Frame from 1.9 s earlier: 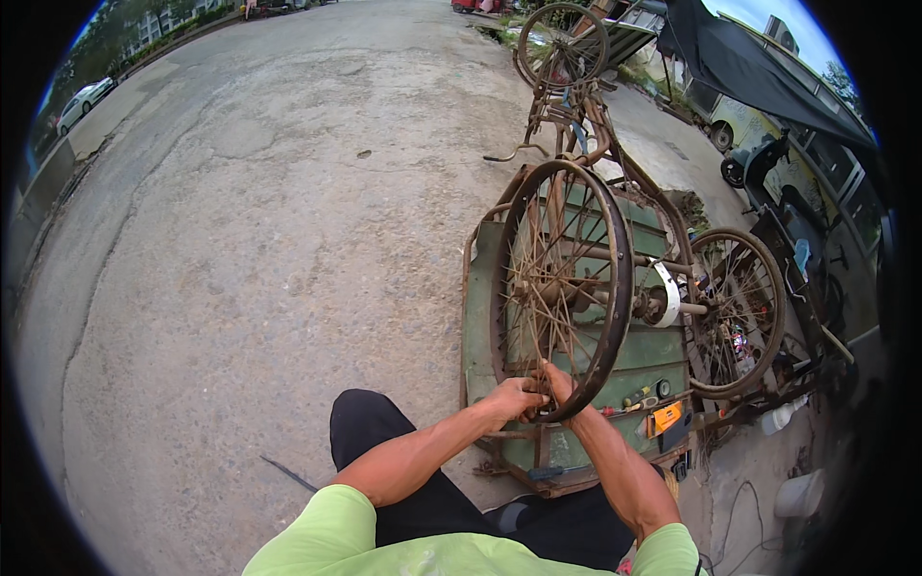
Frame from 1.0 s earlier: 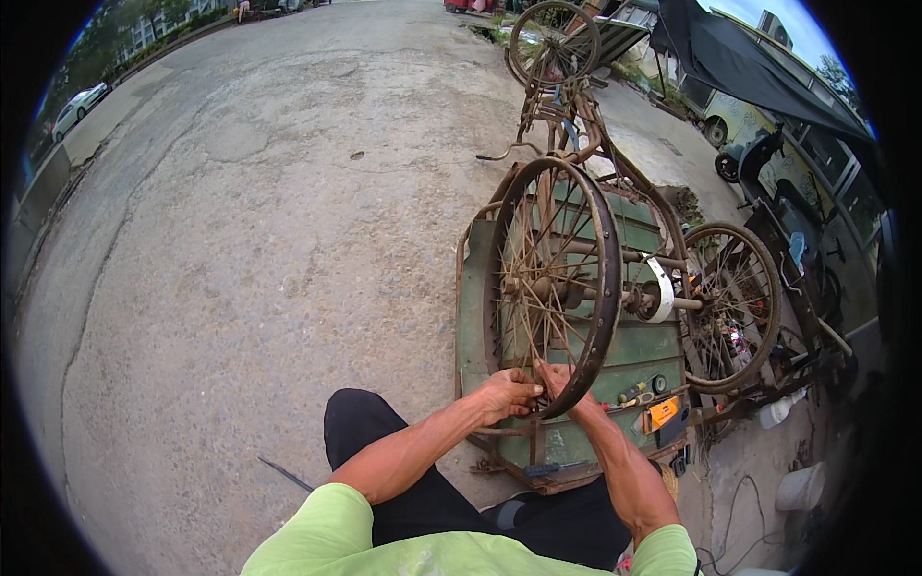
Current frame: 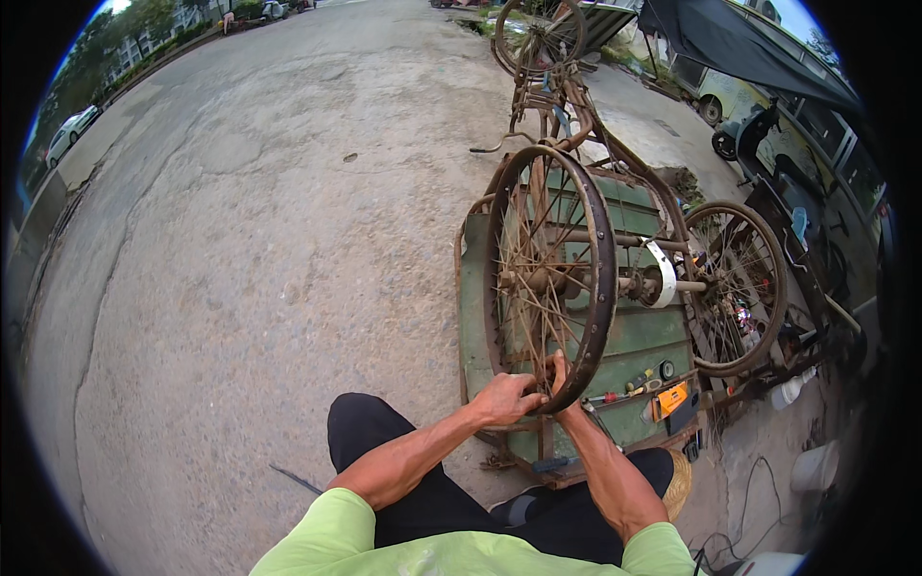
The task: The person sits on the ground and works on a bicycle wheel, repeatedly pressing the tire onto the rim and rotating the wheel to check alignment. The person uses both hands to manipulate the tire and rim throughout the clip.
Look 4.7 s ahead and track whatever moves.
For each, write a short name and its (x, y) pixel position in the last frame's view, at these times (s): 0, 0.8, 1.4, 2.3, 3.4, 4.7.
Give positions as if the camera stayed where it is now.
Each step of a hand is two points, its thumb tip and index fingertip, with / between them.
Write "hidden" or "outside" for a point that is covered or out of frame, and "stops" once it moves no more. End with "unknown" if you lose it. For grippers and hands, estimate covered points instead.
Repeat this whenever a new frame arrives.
left hand: (544, 398)/(526, 394) (545, 397)/(528, 390) (552, 390)/(535, 396) (558, 382)/(546, 386) (549, 392)/(535, 393) (547, 391)/(533, 402)
right hand: (558, 351)/(544, 369) (557, 333)/(531, 354) (555, 334)/(528, 356) (568, 345)/(555, 349) (535, 344)/(527, 360) (545, 336)/(529, 358)

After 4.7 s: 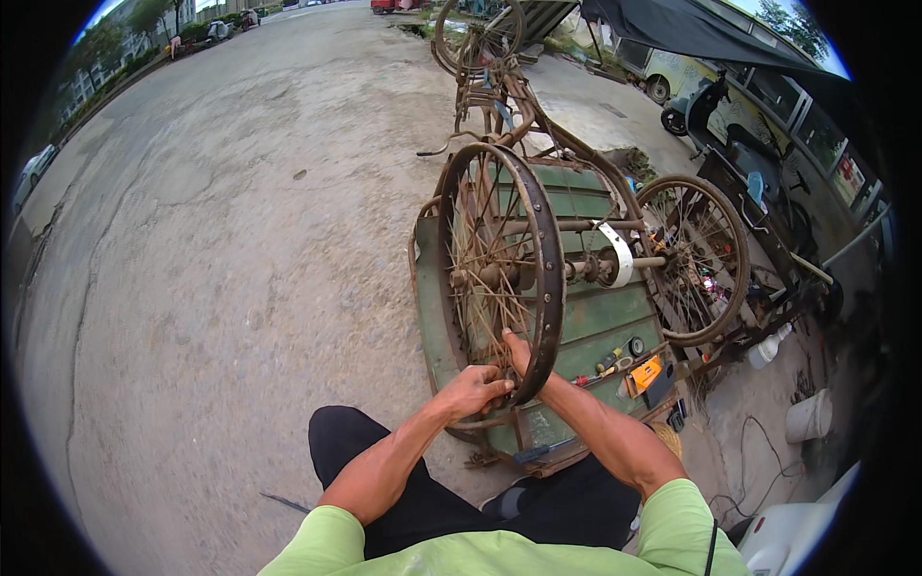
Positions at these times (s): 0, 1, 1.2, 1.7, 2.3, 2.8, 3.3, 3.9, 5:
left hand: (514, 383)/(501, 396) (506, 374)/(488, 367) (513, 372)/(499, 368) (521, 372)/(518, 373) (524, 376)/(523, 375) (519, 377)/(514, 374) (511, 385)/(499, 384) (507, 387)/(499, 394) (515, 384)/(499, 394)
right hand: (505, 330)/(493, 353) (517, 335)/(502, 346) (524, 338)/(516, 343) (526, 334)/(519, 339) (522, 334)/(506, 346) (504, 336)/(493, 354) (502, 336)/(495, 354) (500, 345)/(498, 354) (509, 369)/(518, 385)

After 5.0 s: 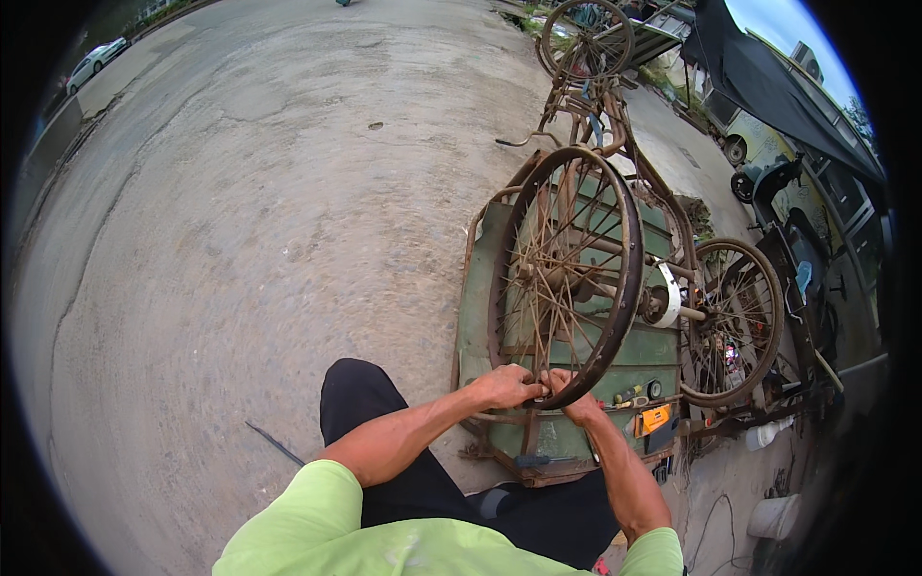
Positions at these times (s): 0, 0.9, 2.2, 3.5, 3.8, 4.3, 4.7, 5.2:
right hand: (541, 373)/(543, 391) (554, 347)/(540, 364) (558, 335)/(533, 350) (543, 346)/(527, 352) (549, 345)/(529, 352) (553, 343)/(529, 353) stops

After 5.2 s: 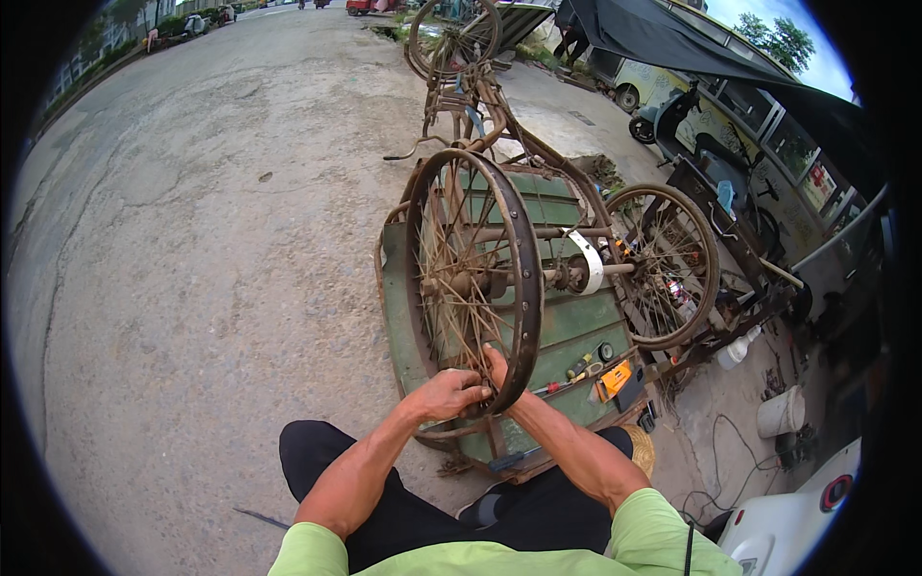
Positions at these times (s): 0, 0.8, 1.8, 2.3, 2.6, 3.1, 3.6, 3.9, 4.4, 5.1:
left hand: (491, 390)/(480, 399) (492, 388)/(480, 394) (478, 380)/(469, 390) (474, 380)/(466, 388) (489, 387)/(473, 390) (488, 387)/(475, 390) (491, 388)/(480, 388) (493, 379)/(487, 389) (497, 373)/(491, 387) (500, 378)/(483, 376)
right hand: (487, 342)/(471, 362) (490, 345)/(472, 363) (501, 379)/(484, 390) (753, 449)/(752, 455) (752, 494)/(743, 496) (625, 418)/(622, 403) (492, 405)/(492, 385) (485, 396)/(490, 385) stops

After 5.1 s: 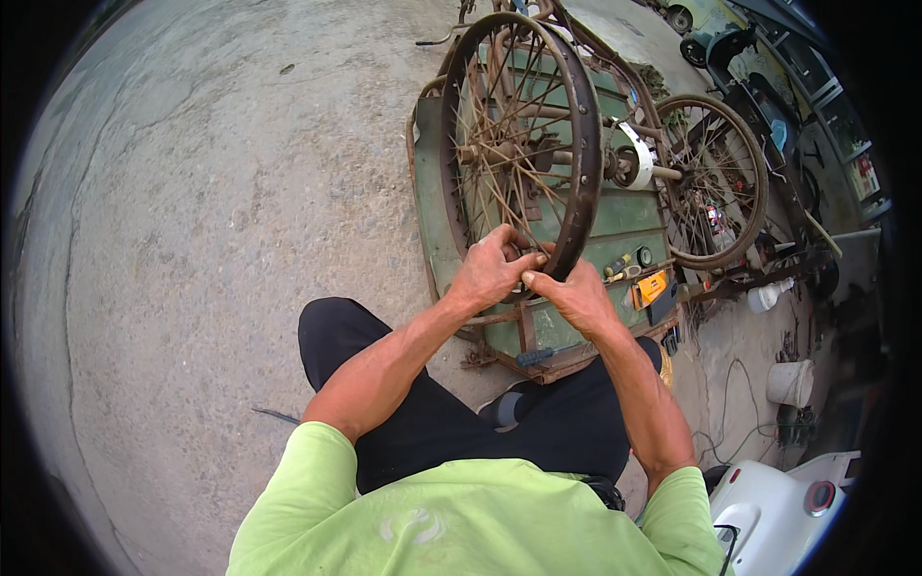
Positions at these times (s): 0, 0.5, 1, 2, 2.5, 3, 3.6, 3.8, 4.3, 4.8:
left hand: (539, 258)/(520, 255) (534, 254)/(527, 247) (542, 256)/(530, 253) (544, 260)/(527, 250) (543, 258)/(529, 249) (527, 247)/(512, 230) (521, 268)/(515, 251) (523, 274)/(519, 256) (512, 265)/(518, 259) (513, 264)/(523, 257)
right hand: (530, 275)/(536, 264) (531, 276)/(532, 267) (534, 270)/(537, 258) (537, 268)/(542, 260) (537, 268)/(543, 257) (539, 266)/(544, 257) (542, 292)/(548, 269) stops

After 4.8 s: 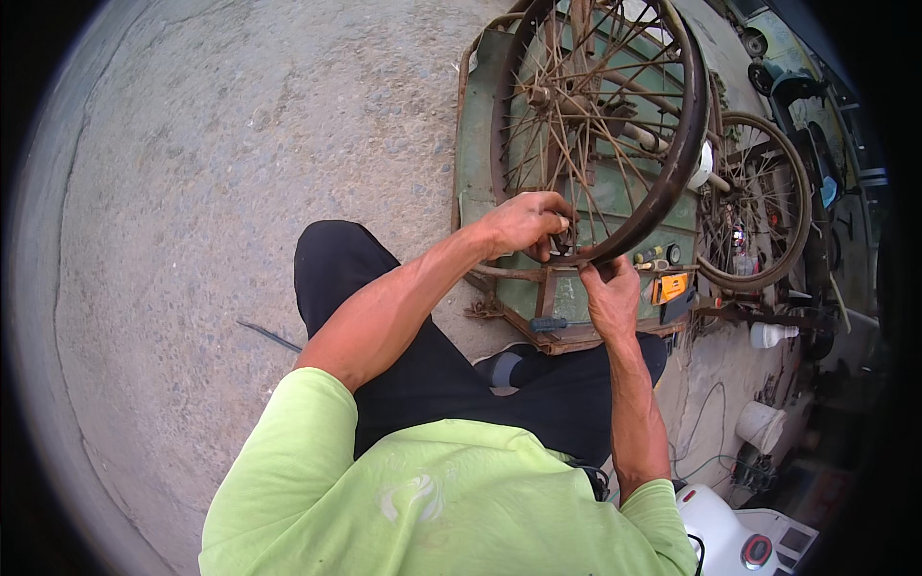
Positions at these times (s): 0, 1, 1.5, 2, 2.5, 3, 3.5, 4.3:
left hand: (562, 226)/(571, 220) (573, 240)/(560, 222) (590, 221)/(597, 221) (600, 209)/(612, 212) (611, 192)/(622, 206) (618, 196)/(614, 205) (610, 215)/(587, 236) (592, 230)/(566, 239)
right hand: (583, 262)/(584, 251) (578, 262)/(582, 252) (600, 253)/(607, 245) (610, 247)/(617, 239) (633, 231)/(640, 220) (639, 196)/(612, 197) (605, 163)/(567, 185) (591, 173)/(555, 198)

